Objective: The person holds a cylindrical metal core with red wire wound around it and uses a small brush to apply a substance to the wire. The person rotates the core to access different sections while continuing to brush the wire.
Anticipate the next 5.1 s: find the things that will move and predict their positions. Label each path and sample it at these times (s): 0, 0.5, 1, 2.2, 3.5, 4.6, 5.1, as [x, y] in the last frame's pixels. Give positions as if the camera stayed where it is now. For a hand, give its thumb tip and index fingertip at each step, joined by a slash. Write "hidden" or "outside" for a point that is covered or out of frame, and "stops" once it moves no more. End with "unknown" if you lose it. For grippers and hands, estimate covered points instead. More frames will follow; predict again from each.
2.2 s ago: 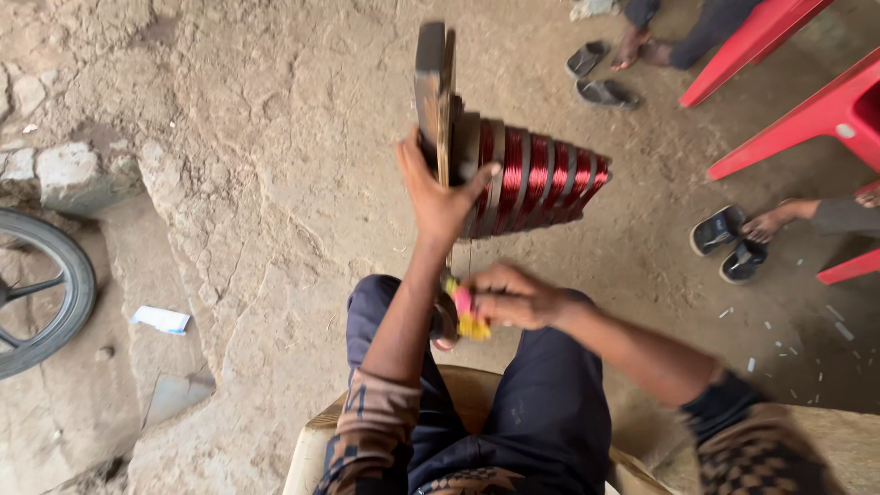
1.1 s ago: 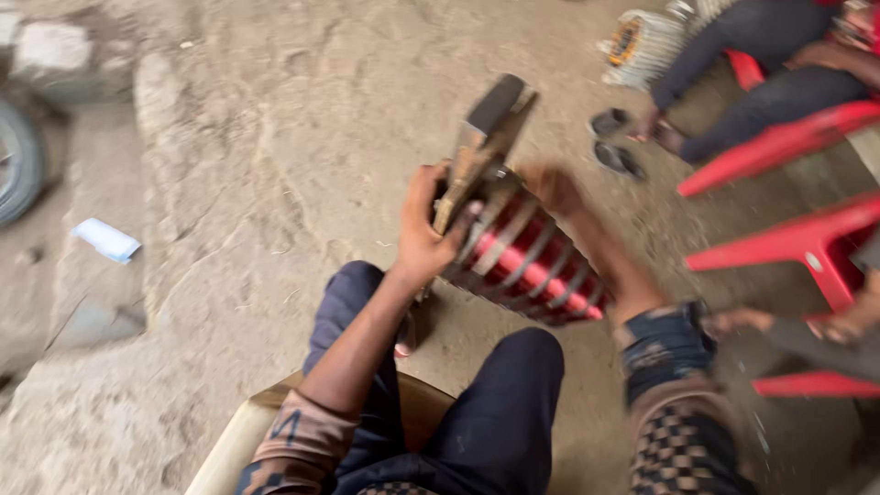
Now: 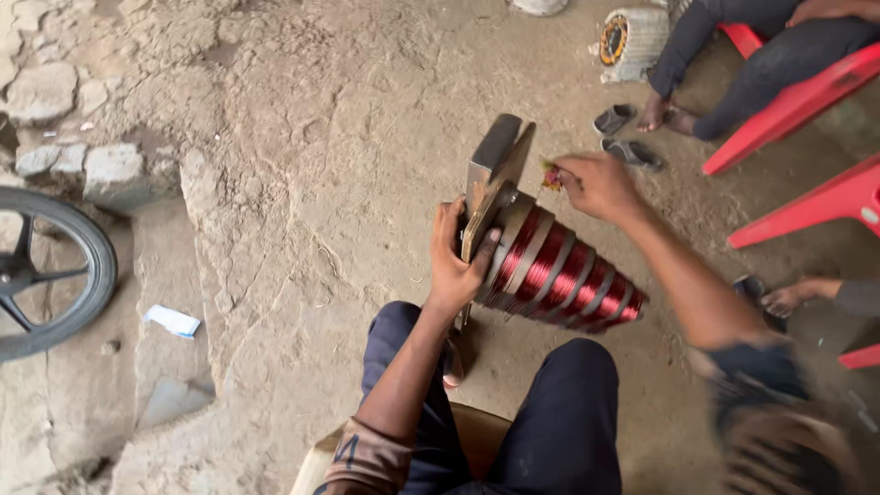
stepped winding form with red wire: [547, 261] [547, 265] [539, 268] [538, 268] [528, 253] [523, 253] [539, 260]
small pink and yellow wire guide: [551, 176] [561, 189] [545, 204] hidden [469, 323] [473, 328] [458, 364]
right hand: [559, 205]/[555, 192] [571, 206]/[558, 205] [561, 240]/[561, 238] [531, 253]/[519, 243] [501, 317]/[492, 320] [503, 319]/[499, 317] [480, 361]/[483, 361]

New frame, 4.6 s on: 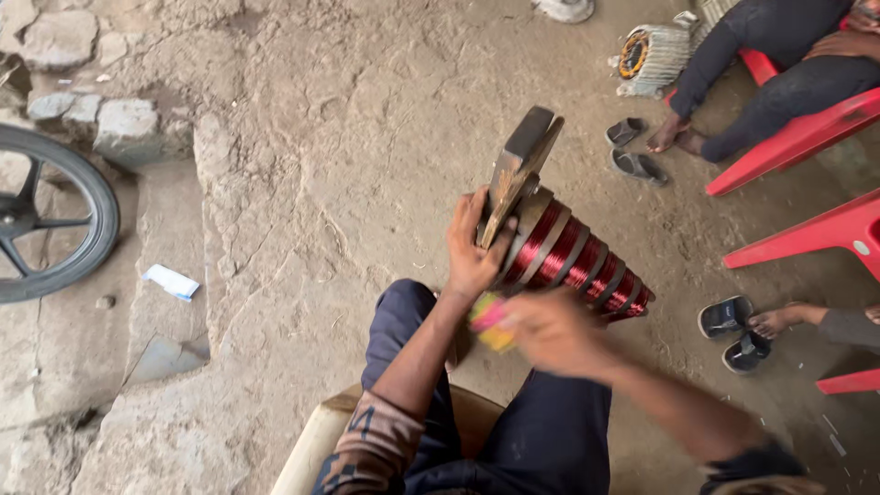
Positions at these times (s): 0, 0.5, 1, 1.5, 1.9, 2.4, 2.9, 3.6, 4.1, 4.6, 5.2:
stepped winding form with red wire: [554, 247] [570, 256] [563, 261] [562, 260] [560, 260] [561, 245] [532, 231] [554, 249] [543, 228] [542, 233] [556, 236]
small pink and yellow wire guide: [491, 319] [470, 354] [471, 345] [525, 267] [577, 190] [584, 162] [536, 276] [556, 187] [531, 276] [476, 336] [470, 348]
left hand: [512, 225]/[489, 192] [530, 224]/[510, 189] [513, 221]/[492, 186] [512, 216]/[488, 184] [513, 221]/[491, 187] [514, 214]/[490, 180] [492, 210]/[467, 179] [502, 214]/[479, 180] [500, 216]/[474, 183] [487, 211]/[460, 180] [503, 213]/[478, 179]
right hand: [522, 313]/[518, 311] [492, 353]/[495, 354] [490, 341]/[491, 341] [517, 284]/[515, 281] [595, 181]/[585, 175] [588, 188]/[580, 182] [541, 258]/[545, 261] [575, 194]/[565, 191] [549, 268]/[549, 269] [496, 335]/[492, 334] [492, 346]/[492, 343]

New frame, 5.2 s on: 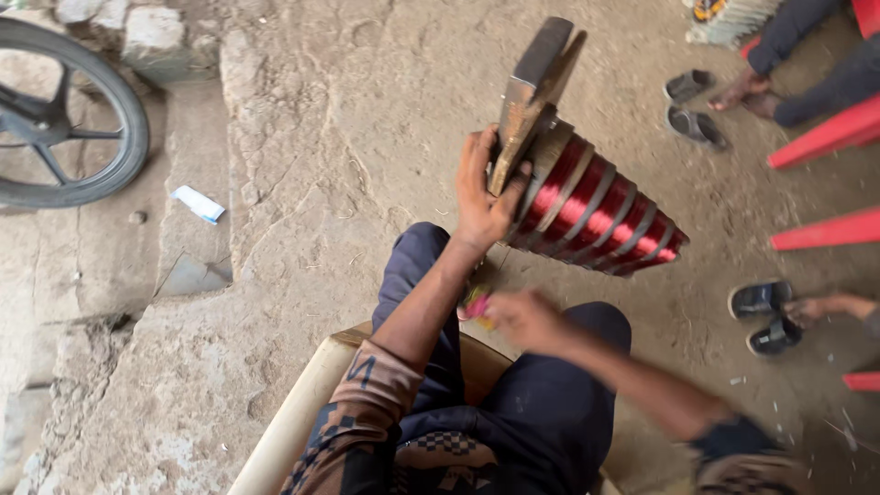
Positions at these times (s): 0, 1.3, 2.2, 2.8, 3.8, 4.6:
stepped winding form with red wire: [582, 197] [554, 204] [521, 310] [487, 254] [504, 285] [520, 275]
small pink and yellow wire guide: [478, 307] [469, 290] [593, 231] hidden [601, 268] [404, 374]
left hand: [524, 167]/[500, 127] [500, 175]/[476, 134] [586, 325]/[556, 267] [568, 233]/[501, 208] [478, 213]/[473, 203] [488, 189]/[490, 215]
right hand: [501, 307]/[501, 304] [502, 289]/[507, 285] [596, 235]/[589, 235] [523, 260]/[512, 245] [588, 275]/[583, 259] [418, 372]/[421, 363]

